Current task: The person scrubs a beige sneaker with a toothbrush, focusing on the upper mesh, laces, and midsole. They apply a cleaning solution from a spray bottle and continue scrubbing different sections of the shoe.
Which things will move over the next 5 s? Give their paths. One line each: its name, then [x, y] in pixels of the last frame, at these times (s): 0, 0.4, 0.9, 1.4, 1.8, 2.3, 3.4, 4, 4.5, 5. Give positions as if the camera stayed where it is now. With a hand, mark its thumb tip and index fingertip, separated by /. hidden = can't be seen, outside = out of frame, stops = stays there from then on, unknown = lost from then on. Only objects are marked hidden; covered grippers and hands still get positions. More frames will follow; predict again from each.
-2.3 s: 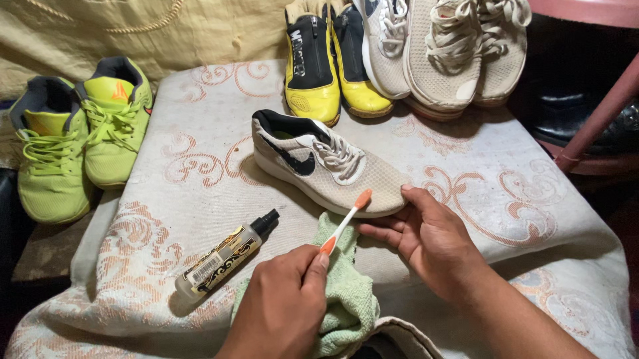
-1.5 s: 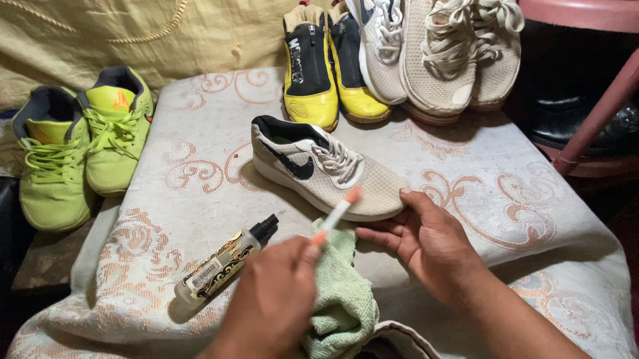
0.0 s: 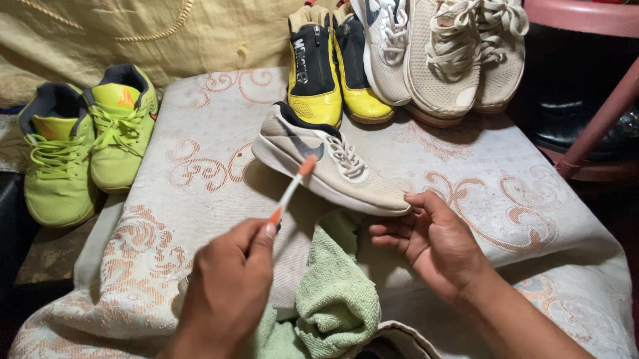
orange and white toothbrush: [276, 216] [301, 220] [282, 208] [325, 217] [348, 235] [307, 212] [306, 212] [326, 217] [349, 224] [311, 205]
left hand: [270, 229]/[273, 232] [299, 239]/[305, 250] [287, 220]/[293, 232] [313, 236]/[319, 243] [335, 241]/[341, 236] [296, 230]/[306, 236] [293, 229]/[299, 235] [301, 236]/[308, 237] [327, 241]/[333, 247] [294, 225]/[304, 233]
right hand: [413, 194]/[384, 202] [413, 187]/[380, 195] [411, 181]/[375, 194] [414, 180]/[376, 193] [412, 180]/[373, 195] stops

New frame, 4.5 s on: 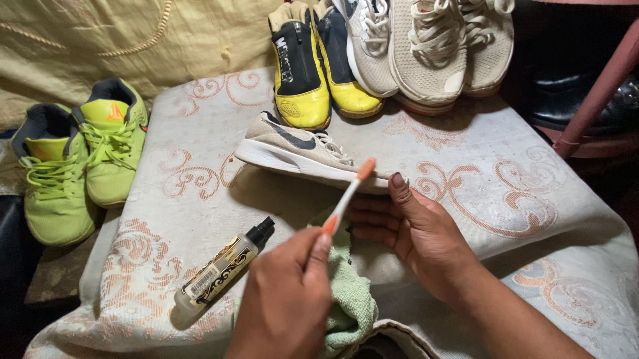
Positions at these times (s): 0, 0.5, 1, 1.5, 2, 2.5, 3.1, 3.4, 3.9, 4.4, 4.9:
orange and white toothbrush: [330, 224] [292, 207] [260, 189] [201, 186] [174, 228] [201, 191] stops
spray bottle with black nozzle: [222, 267] [222, 267] [222, 267] [222, 267] [222, 267] [221, 245] [170, 199] [158, 203] [162, 214] [224, 211] [246, 231]
left hand: [320, 241]/[329, 246] [287, 226]/[299, 234] [266, 207]/[280, 215] [209, 204]/[216, 209] [200, 233]/[188, 226] [258, 245]/[251, 228] [147, 109]/[203, 171] [162, 119]/[187, 171] [177, 127]/[197, 176] [243, 127]/[270, 202] [260, 158]/[273, 230]

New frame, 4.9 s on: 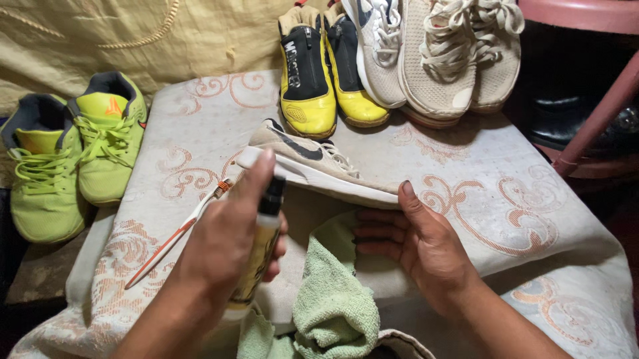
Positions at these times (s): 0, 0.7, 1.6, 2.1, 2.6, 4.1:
orange and white toothbrush: [182, 229] [186, 224] [256, 200] [265, 205] [260, 217] [297, 210]
spray bottle with black nozzle: [258, 246] [259, 266] stops
left hand: [266, 165]/[275, 238] [191, 226]/[177, 221] [249, 213]/[257, 208] [255, 220]/[266, 213] [246, 234]/[256, 226] [292, 228]/[297, 218]

